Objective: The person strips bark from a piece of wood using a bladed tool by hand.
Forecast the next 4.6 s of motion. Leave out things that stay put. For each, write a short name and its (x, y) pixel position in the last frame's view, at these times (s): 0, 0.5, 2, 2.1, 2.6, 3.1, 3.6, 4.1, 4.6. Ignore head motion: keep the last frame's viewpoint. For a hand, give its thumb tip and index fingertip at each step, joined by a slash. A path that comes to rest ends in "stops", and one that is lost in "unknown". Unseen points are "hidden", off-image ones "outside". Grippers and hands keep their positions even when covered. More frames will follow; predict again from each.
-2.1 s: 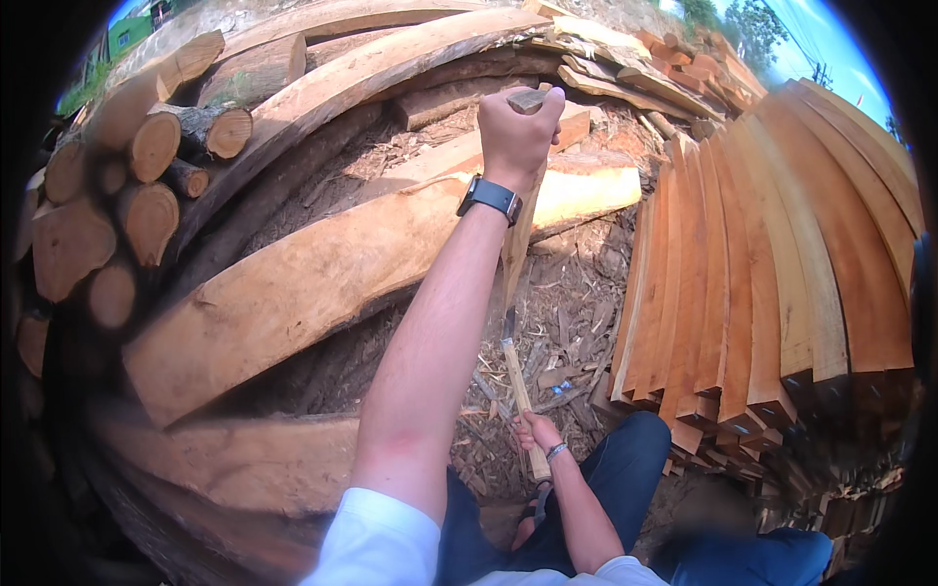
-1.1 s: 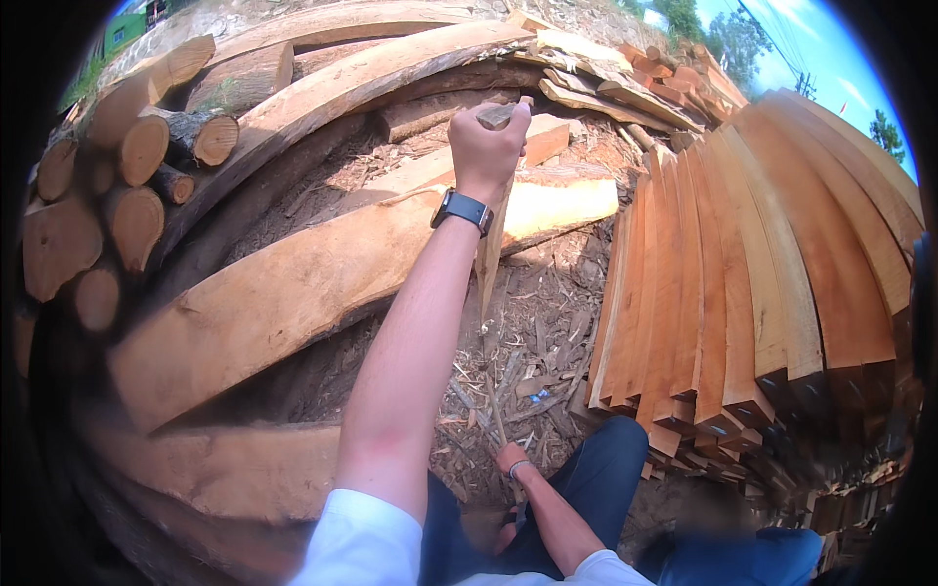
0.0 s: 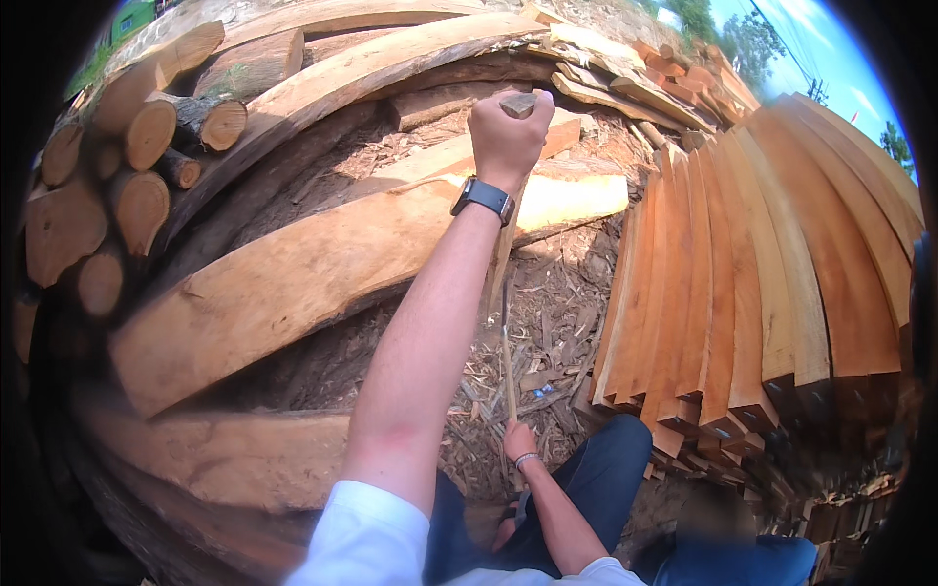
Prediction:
tapered wooden stake: (504, 239) (489, 236) (496, 238) (501, 235) (488, 222) (504, 223) (500, 222) (501, 233) (493, 239)
long wooden-handled machete: (509, 374) (501, 374) (499, 384) (501, 380) (530, 336) (527, 353) (494, 387) stops
left hand: (547, 96)/(540, 123) (523, 97)/(520, 123) (548, 103)/(546, 126) (559, 111)/(556, 133) (532, 112)/(530, 134) (554, 113)/(553, 135) (540, 103)/(541, 125) (540, 98)/(542, 118) (531, 97)/(531, 120)
right hand: (505, 422)/(510, 432) (510, 409)/(499, 424) (503, 417)/(501, 432) (507, 411)/(495, 426) (520, 392)/(508, 406) (514, 407)/(509, 421) (498, 427)/(495, 447) (501, 425)/(497, 443) (502, 418)/(494, 436)

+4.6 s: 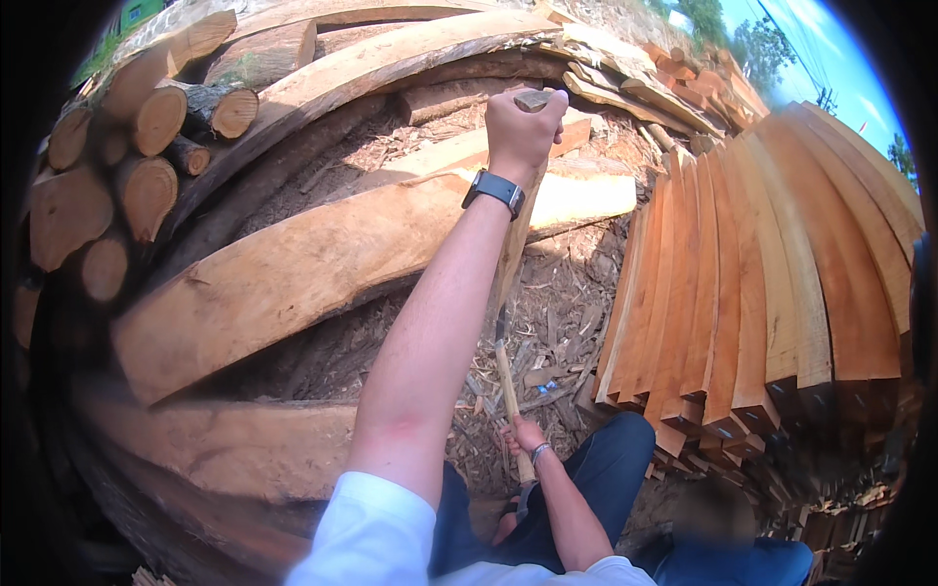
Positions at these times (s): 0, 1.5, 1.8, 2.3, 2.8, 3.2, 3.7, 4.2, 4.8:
tapered wooden stake: (517, 231) (511, 239) (504, 249) (510, 98) (498, 264) (497, 236) (506, 229) (497, 227) (498, 230)
long wooden-handled machete: (507, 381) (524, 351) (504, 383) (514, 351) (528, 351) (512, 361) (499, 390) (512, 353) (500, 369)
left hand: (561, 93)/(559, 116) (538, 83)/(533, 108) (532, 85)/(531, 112) (531, 83)/(528, 106) (526, 77)/(524, 100) (517, 82)/(518, 99) (537, 79)/(535, 101) (519, 79)/(518, 101) (523, 80)/(521, 103)

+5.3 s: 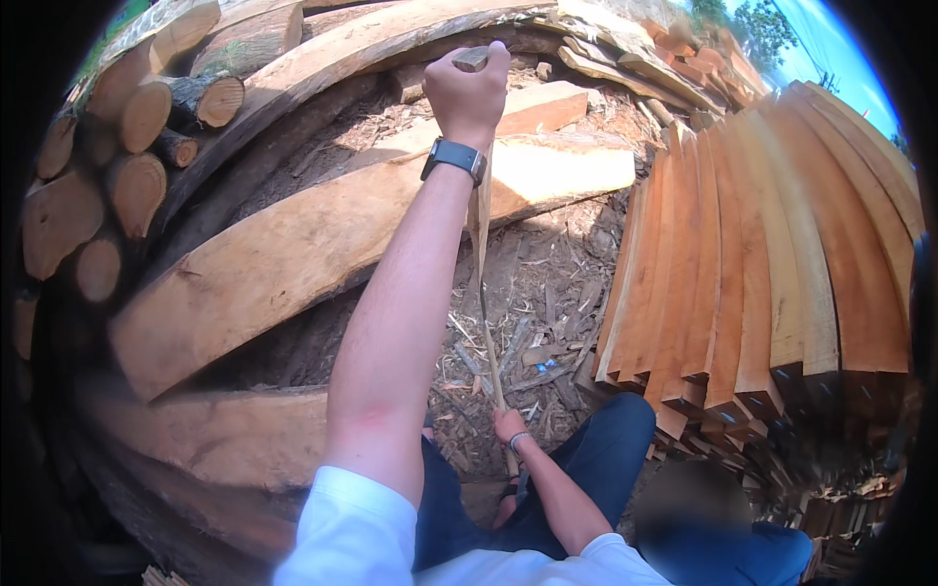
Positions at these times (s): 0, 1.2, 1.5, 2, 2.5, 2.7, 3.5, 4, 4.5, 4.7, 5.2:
tapered wooden stake: (479, 205) (475, 209) (503, 199) (478, 174) (471, 175) (469, 178) (496, 180) (487, 207) (460, 211) (458, 176) (465, 197)
long wooden-handled machete: (494, 366) (488, 362) (507, 360) (497, 361) (506, 342) (493, 358) (504, 364) (500, 361) (494, 365) (490, 360) (498, 367)
left hand: (500, 46)/(499, 68) (500, 46)/(501, 69) (547, 47)/(545, 73) (504, 43)/(513, 71) (484, 41)/(496, 67) (483, 45)/(494, 71) (519, 43)/(528, 71) (502, 41)/(508, 69) (422, 43)/(423, 65) (466, 41)/(476, 63) (455, 37)/(457, 62)
right hand: (496, 402)/(495, 424) (496, 399)/(488, 414) (513, 401)/(520, 408) (499, 401)/(498, 414) (502, 393)/(502, 406) (497, 402)/(496, 417) (504, 401)/(505, 418) (503, 400)/(500, 415) (491, 408)/(498, 411) (495, 401)/(494, 411) (495, 416)/(498, 429)

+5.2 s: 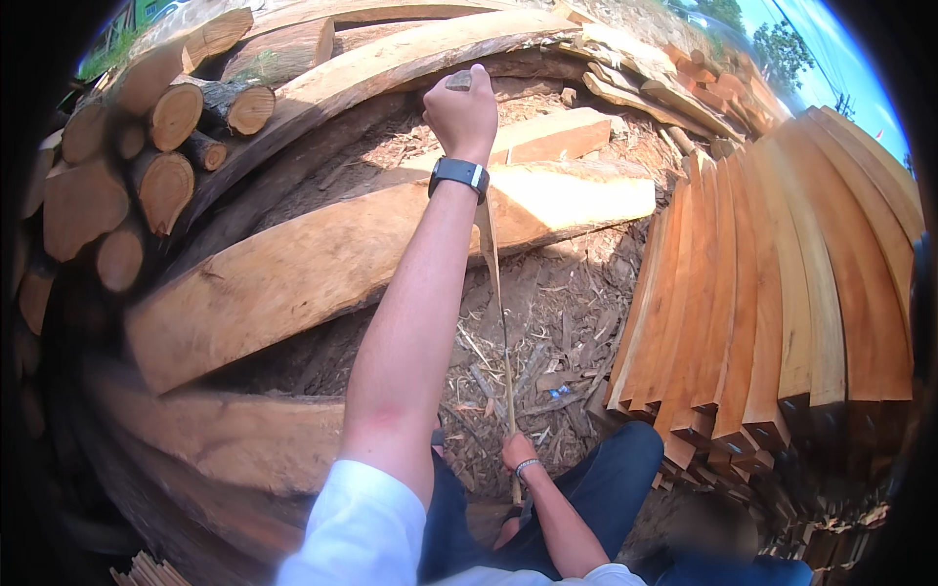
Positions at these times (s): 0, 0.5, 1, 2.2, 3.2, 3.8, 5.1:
tapered wooden stake: (485, 223) (477, 189) (451, 197) (470, 234) (499, 226) (506, 230) (485, 200)
left hand: (480, 66)/(481, 90) (487, 69)/(492, 81) (417, 80)/(458, 93) (454, 59)/(408, 88) (530, 90)/(515, 89) (542, 95)/(529, 94) (481, 76)/(478, 86)
right hand: (504, 437)/(506, 450) (510, 431)/(517, 435) (515, 428)/(517, 440) (504, 443)/(510, 450) (521, 420)/(530, 424) (523, 435)/(529, 439) (507, 437)/(507, 452)

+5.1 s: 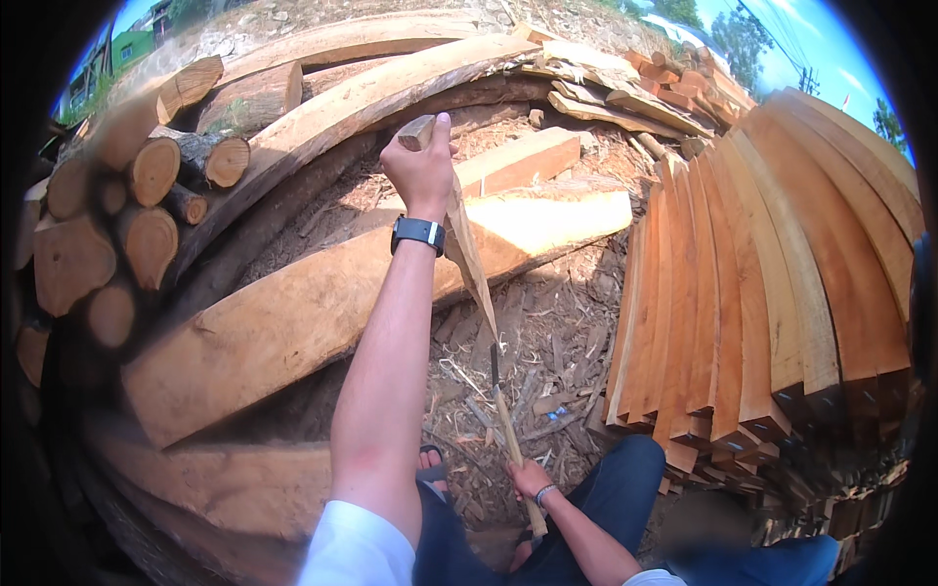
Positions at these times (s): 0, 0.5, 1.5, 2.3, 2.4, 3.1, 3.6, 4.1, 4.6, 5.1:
tapered wooden stake: (463, 239) (466, 239) (462, 241) (460, 242) (459, 242) (481, 257) (487, 247) (486, 248) (490, 255) (471, 257)
long wooden-handled machete: (506, 425) (514, 415) (514, 374) (512, 376) (517, 364) (509, 393) (512, 405) (520, 386) (510, 406) (509, 378)
left hand: (447, 116)/(445, 126) (469, 117)/(469, 128) (473, 121)/(472, 130) (461, 124)/(462, 137) (463, 120)/(464, 135) (499, 120)/(498, 135) (505, 120)/(502, 134) (496, 121)/(495, 139) (510, 121)/(508, 135) (495, 123)/(495, 139)
right hand: (511, 464)/(513, 478) (515, 456)/(518, 470) (514, 434)/(521, 436) (511, 432)/(517, 439) stops

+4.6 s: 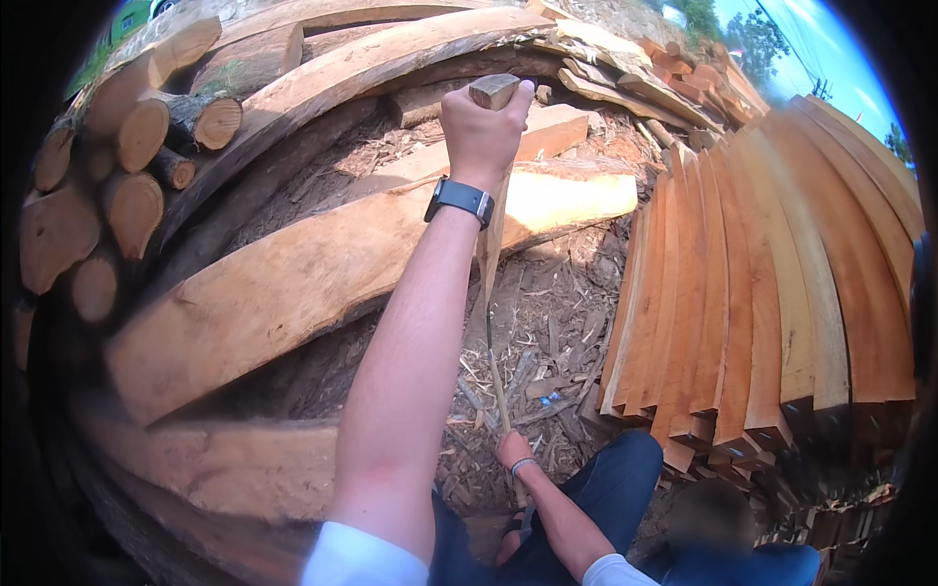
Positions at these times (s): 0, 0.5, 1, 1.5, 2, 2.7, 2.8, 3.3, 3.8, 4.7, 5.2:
tapered wooden stake: (492, 231) (471, 232) (492, 226) (487, 228) (470, 237) (471, 233) (462, 236) (461, 265) (471, 256) (471, 271) (474, 261)
long wooden-handled machete: (498, 390) (498, 361) (505, 395) (496, 385) (495, 395) (489, 404) (493, 387) (500, 363) (497, 394) (506, 365) (495, 402)
left hand: (524, 85)/(521, 101) (508, 86)/(506, 104) (516, 82)/(516, 101) (514, 85)/(514, 103) (487, 73)/(483, 89) (495, 78)/(492, 93) (482, 77)/(479, 91) (471, 76)/(461, 87) (459, 76)/(449, 87) (474, 77)/(464, 87) (465, 78)/(452, 89)
right hand: (501, 428)/(507, 435) (498, 423)/(504, 429) (505, 427)/(511, 433) (497, 425)/(503, 440) (500, 436)/(503, 445) (499, 436)/(498, 453) (497, 428)/(494, 445) (495, 421)/(499, 428) (495, 432)/(500, 442) (496, 425)/(502, 436) (494, 439)/(501, 447)

